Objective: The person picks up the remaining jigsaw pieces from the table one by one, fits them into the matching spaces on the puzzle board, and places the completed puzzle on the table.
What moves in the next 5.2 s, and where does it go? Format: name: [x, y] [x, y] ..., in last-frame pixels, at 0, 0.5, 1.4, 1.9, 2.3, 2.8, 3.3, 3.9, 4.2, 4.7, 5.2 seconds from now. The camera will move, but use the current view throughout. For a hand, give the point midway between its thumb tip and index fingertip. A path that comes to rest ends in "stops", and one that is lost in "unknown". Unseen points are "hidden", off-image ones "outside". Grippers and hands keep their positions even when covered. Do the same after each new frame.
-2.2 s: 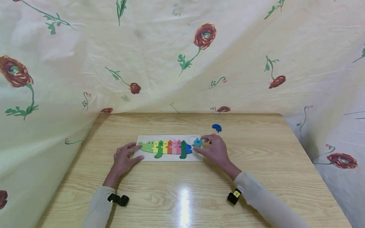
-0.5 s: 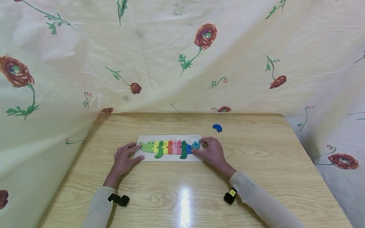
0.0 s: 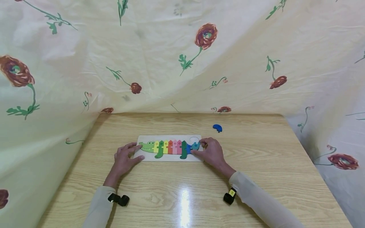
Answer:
right hand: [201, 147] [201, 148] [202, 148] [208, 144] [216, 133] [224, 126] [224, 127] stops

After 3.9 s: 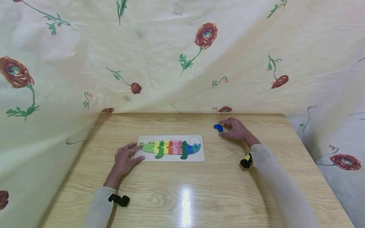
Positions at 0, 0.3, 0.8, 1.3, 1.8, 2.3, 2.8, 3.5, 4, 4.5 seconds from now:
dark blue curved tail puzzle piece: [218, 127] [218, 127] [218, 127] [219, 127] [220, 128] [220, 128] [216, 130] [206, 133] [200, 135] [198, 137]
right hand: [225, 128] [225, 128] [225, 129] [226, 129] [226, 130] [226, 130] [222, 133] [212, 136] [206, 138] [204, 140]

